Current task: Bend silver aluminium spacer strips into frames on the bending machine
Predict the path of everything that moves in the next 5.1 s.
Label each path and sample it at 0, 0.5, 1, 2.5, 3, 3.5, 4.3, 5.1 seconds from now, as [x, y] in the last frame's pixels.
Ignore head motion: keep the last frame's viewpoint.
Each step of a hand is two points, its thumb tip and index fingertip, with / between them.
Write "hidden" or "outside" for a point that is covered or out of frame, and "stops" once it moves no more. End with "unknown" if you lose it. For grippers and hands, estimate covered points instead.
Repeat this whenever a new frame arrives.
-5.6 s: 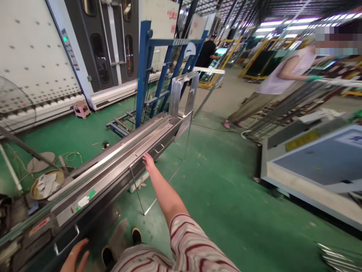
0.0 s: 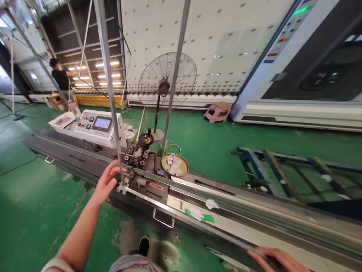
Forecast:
silver aluminium spacer frame: [184, 217] [258, 209] [330, 233] [175, 173] [162, 171] [153, 168] [140, 132] [229, 181]

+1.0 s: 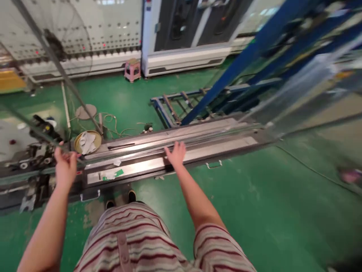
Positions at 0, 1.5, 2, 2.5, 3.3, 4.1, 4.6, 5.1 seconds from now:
silver aluminium spacer frame: [161, 147] [68, 167] [73, 164] [56, 170] [11, 140] [92, 156] [133, 155] [104, 160]
right hand: [164, 148]/[175, 143] [96, 160]/[105, 166] [120, 143]/[131, 140] [81, 156]/[81, 159] [6, 178]/[8, 180] unknown

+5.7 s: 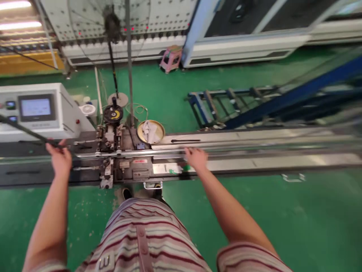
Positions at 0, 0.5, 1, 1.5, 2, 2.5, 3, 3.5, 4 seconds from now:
silver aluminium spacer frame: [167, 152] [180, 148] [172, 150] [131, 162] [107, 128] [105, 127] [268, 143] [281, 155] [216, 154]
right hand: [188, 151]/[188, 153] [264, 137]/[288, 135] [209, 141]/[203, 144] [150, 152]/[148, 155] [97, 156]/[96, 159] [89, 155]/[86, 158] outside unknown

